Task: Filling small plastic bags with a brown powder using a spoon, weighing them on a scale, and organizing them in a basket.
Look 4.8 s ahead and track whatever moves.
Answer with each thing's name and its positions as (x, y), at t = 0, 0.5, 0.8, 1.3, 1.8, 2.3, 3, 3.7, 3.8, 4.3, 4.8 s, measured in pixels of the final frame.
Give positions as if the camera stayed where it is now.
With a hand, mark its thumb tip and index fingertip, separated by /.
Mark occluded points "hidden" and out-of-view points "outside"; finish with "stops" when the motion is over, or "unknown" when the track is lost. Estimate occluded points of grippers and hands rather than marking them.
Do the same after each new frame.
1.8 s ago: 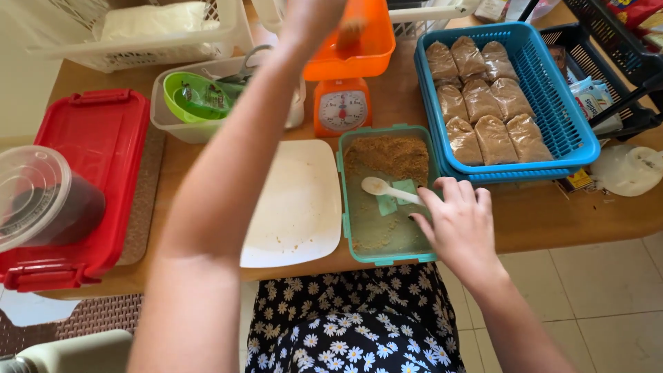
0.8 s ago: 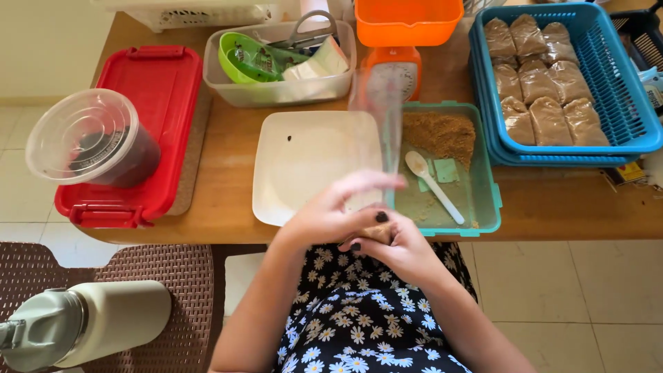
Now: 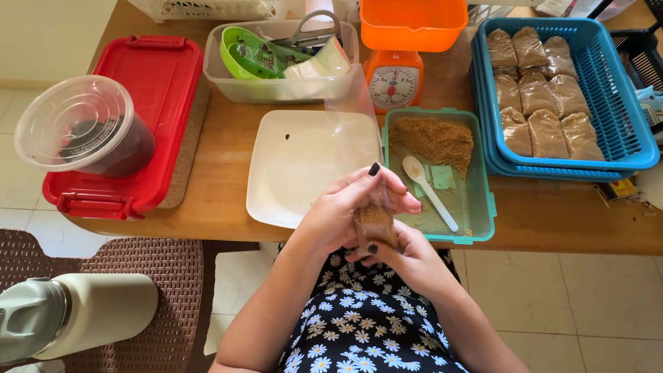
small clear plastic bag of brown powder: (375, 221) (373, 218) (374, 218) (370, 219) (374, 220) (368, 218) (380, 221) (390, 214) (390, 213) (383, 211) (405, 210)
left hand: (376, 169)/(402, 189) (374, 167)/(400, 186) (375, 169)/(400, 189) (370, 169)/(397, 188) (380, 174)/(398, 193) (375, 171)/(395, 190) (384, 164)/(424, 182) (401, 167)/(418, 187) (403, 168)/(415, 192) (396, 175)/(400, 200) (406, 216)/(405, 242)
right hand: (366, 245)/(357, 238) (363, 237)/(359, 239) (361, 239)/(358, 241) (364, 245)/(360, 248) (372, 242)/(361, 248) (369, 241)/(351, 241) (400, 236)/(369, 217) (376, 217)/(377, 225) (377, 219)/(376, 221) (374, 227)/(371, 214) (411, 203)/(382, 199)

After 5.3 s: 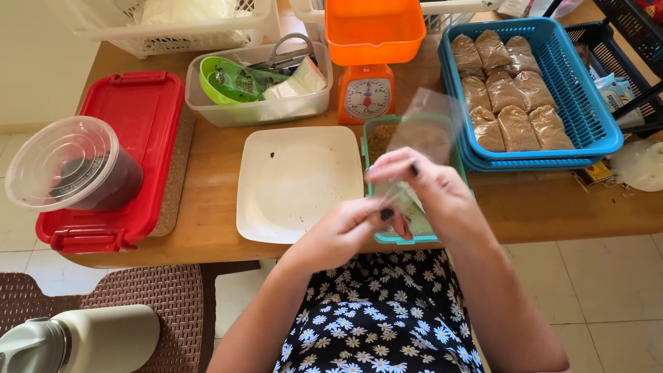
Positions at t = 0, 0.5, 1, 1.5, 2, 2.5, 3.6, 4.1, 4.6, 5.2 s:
small clear plastic bag of brown powder: (392, 207) (358, 206) (361, 210) (359, 211) (362, 215) (355, 212) (365, 213) (370, 208) (365, 209) (360, 207)
left hand: (392, 215)/(407, 227) (344, 172)/(360, 181) (354, 181)/(376, 182) (345, 177)/(365, 182) (353, 183)/(372, 189) (343, 176)/(361, 180) (360, 181)/(375, 188) (370, 190)/(386, 204) (360, 188)/(373, 205) (353, 187)/(365, 203)
right hand: (411, 164)/(372, 179) (357, 231)/(354, 228) (359, 230)/(360, 236) (366, 235)/(362, 240) (369, 233)/(366, 241) (370, 235)/(366, 252) (357, 240)/(364, 171) (375, 217)/(372, 182) (365, 219)/(366, 203) (360, 222)/(363, 203)

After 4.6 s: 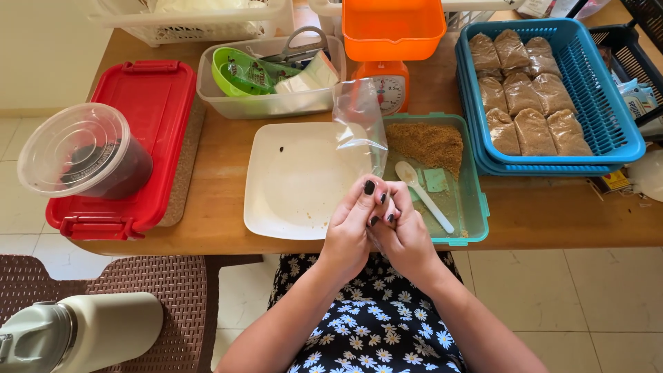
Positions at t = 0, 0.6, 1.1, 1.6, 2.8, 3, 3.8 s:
small clear plastic bag of brown powder: (375, 207) (371, 205) (376, 209) (370, 206) (377, 208) (370, 207) (400, 211)
left hand: (372, 186)/(384, 204) (364, 184)/(377, 202) (359, 164)/(368, 182) (362, 172)/(365, 192) (368, 170)/(371, 187) (361, 166)/(364, 182) (400, 202)/(419, 225)
right hand: (375, 218)/(376, 201) (369, 220)/(373, 201) (362, 232)/(373, 168) (371, 210)/(364, 212) (360, 230)/(361, 207) (366, 230)/(362, 219) (426, 169)/(398, 185)

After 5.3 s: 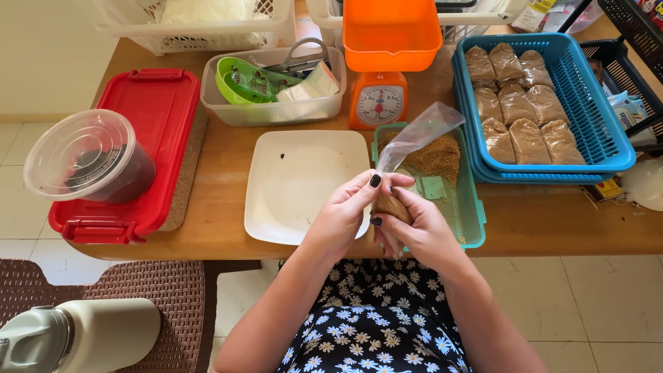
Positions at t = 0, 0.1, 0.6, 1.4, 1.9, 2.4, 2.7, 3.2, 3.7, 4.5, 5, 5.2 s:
small clear plastic bag of brown powder: (390, 205) (389, 205) (380, 196) (373, 198) (370, 197) (370, 197) (371, 199) (348, 203) (356, 230) (407, 180) (355, 165) (362, 189)
left hand: (382, 175)/(392, 196) (380, 177)/(390, 196) (366, 180)/(382, 196) (359, 189)/(376, 206) (358, 193)/(374, 207) (358, 195)/(376, 210) (359, 193)/(375, 212) (333, 163)/(345, 186) (359, 209)/(357, 232) (420, 126)/(428, 120) (352, 148)/(359, 144) (338, 172)/(365, 157)
right hand: (372, 216)/(372, 214) (377, 212)/(370, 211) (380, 202)/(380, 229) (370, 214)/(374, 223) (368, 216)/(373, 226) (370, 217)/(375, 228) (368, 217)/(374, 226) (362, 226)/(380, 167) (372, 225)/(381, 216) (390, 139)/(389, 121) (360, 161)/(359, 176) (382, 151)/(376, 171)

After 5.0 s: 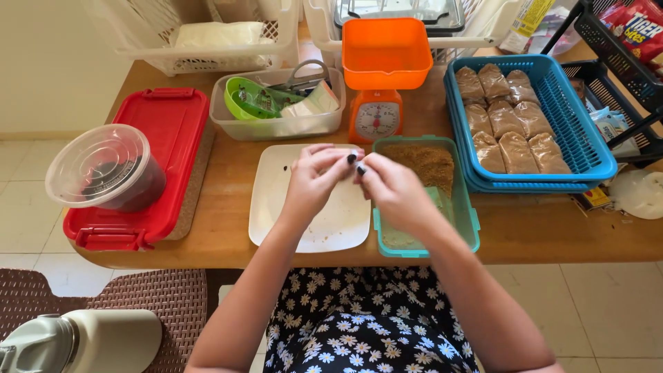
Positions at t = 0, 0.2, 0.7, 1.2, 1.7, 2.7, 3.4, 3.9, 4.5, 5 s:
small clear plastic bag of brown powder: (354, 174) (361, 195) (394, 177) (387, 183) (386, 191) (381, 219) (380, 211) (377, 206) (371, 232) (369, 245)
left hand: (352, 158)/(358, 154) (339, 179)/(364, 165) (377, 201)/(377, 183) (377, 197)/(379, 185) (381, 202)/(379, 186) (367, 143)/(356, 127) (378, 220)/(381, 203) (374, 214)/(376, 206) (374, 224)/(381, 218) (379, 237)/(383, 231)
right hand: (359, 170)/(358, 184) (380, 160)/(374, 178) (375, 170)/(380, 182) (387, 177)/(387, 165) (390, 186)/(394, 172) (369, 186)/(363, 194) (379, 186)/(379, 176) (376, 216)/(379, 208) (381, 219)/(373, 198) (390, 220)/(389, 214)

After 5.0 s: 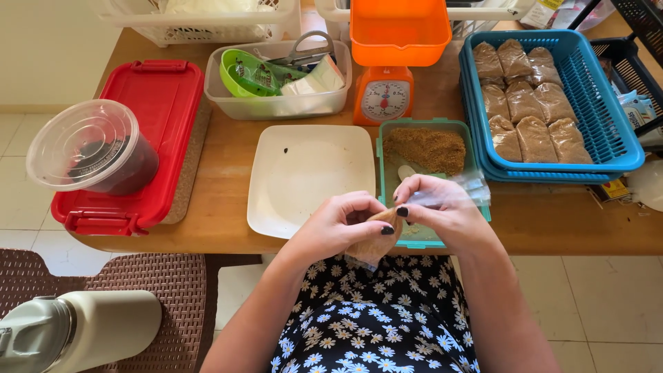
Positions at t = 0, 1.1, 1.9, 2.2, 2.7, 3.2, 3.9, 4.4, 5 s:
small clear plastic bag of brown powder: (375, 236) (377, 202) (379, 187) (375, 192) (380, 197) (384, 196) (370, 205) (376, 217) (377, 220)
left hand: (387, 229)/(391, 222) (375, 192)/(377, 178) (382, 205)/(385, 193) (380, 203)/(378, 202) (375, 198)/(379, 197) (384, 212)/(384, 193) (364, 190)/(375, 185) (379, 206)/(380, 209) (379, 210)/(386, 211)
right hand: (398, 210)/(398, 203) (380, 200)/(380, 197) (372, 208)/(376, 211) (376, 216)/(384, 225) (391, 202)/(384, 211) (398, 183)/(401, 193) (372, 215)/(377, 231) (385, 192)/(381, 195) (394, 175)/(391, 179)

